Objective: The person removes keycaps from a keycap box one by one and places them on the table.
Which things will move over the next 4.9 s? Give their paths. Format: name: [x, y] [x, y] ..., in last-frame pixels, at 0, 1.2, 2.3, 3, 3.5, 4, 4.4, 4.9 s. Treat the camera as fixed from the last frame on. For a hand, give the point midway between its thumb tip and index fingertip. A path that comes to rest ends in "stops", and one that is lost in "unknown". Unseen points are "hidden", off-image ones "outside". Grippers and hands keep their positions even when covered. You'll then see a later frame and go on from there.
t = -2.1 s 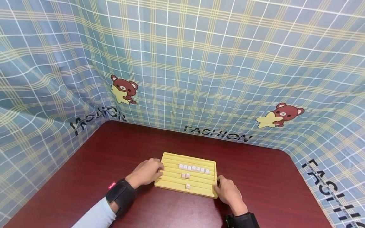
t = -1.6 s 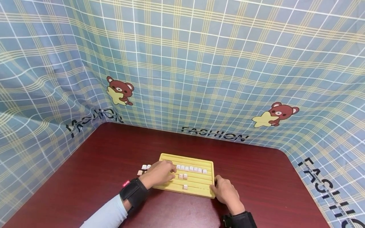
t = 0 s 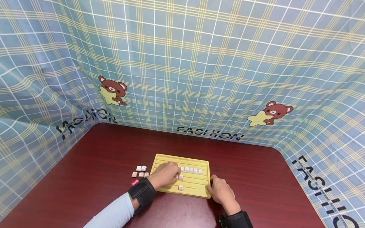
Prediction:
pink keycap: [177, 177] hidden hidden [134, 167] stops
left hand: [174, 178] [168, 176] [143, 169] [135, 168] [135, 169] [134, 169] [135, 167] [159, 173]

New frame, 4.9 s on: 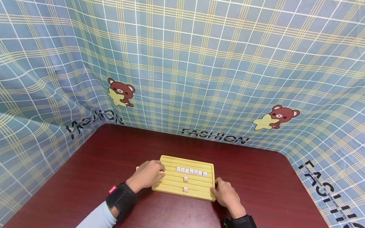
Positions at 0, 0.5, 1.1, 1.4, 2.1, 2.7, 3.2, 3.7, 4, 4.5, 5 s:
pink keycap: [185, 189] [185, 189] [186, 189] [186, 189] [186, 188] [179, 185] [161, 177] [145, 174] [139, 173] [136, 174] [135, 175]
left hand: [164, 174] [182, 184] [186, 191] [187, 191] [186, 190] [181, 186] [162, 177] [145, 174] [139, 173] [136, 174] [135, 175]

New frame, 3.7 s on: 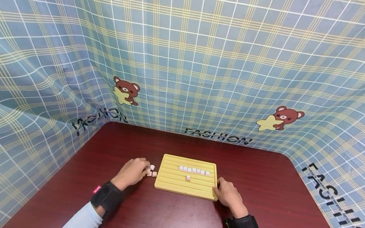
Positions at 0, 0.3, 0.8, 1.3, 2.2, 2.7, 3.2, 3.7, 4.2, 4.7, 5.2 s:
pink keycap: [148, 172] [142, 171] [139, 171] stops
left hand: [148, 172] [142, 171] [139, 171] [139, 172] [139, 172] [154, 169] [176, 172] [189, 178] stops

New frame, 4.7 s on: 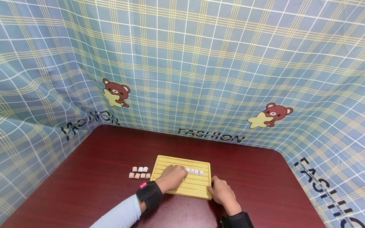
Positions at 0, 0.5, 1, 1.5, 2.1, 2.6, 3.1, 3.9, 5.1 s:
pink keycap: hidden hidden hidden [172, 166] [161, 167] [151, 169] [151, 170] hidden [150, 169]
left hand: [181, 179] [182, 179] [181, 178] [171, 168] [157, 166] [150, 169] [150, 170] [151, 169] [176, 168]

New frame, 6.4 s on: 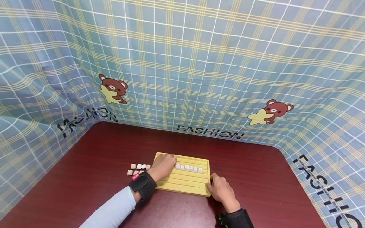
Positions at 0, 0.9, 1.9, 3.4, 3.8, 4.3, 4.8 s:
white keycap: [175, 166] hidden [150, 162] hidden [149, 162] stops
left hand: [171, 166] [155, 160] [150, 162] [161, 160] [170, 164] [176, 165] [175, 166]

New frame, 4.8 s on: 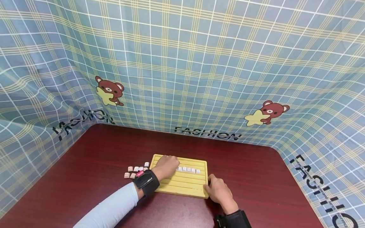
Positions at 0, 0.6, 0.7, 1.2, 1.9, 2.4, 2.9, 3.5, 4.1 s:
white keycap: [176, 169] [177, 169] [177, 169] [172, 164] [165, 158] [152, 156] [142, 161] [141, 163] [142, 164]
left hand: [173, 168] [172, 169] [173, 168] [172, 169] [161, 160] [148, 158] [138, 161] [138, 165] [139, 164]

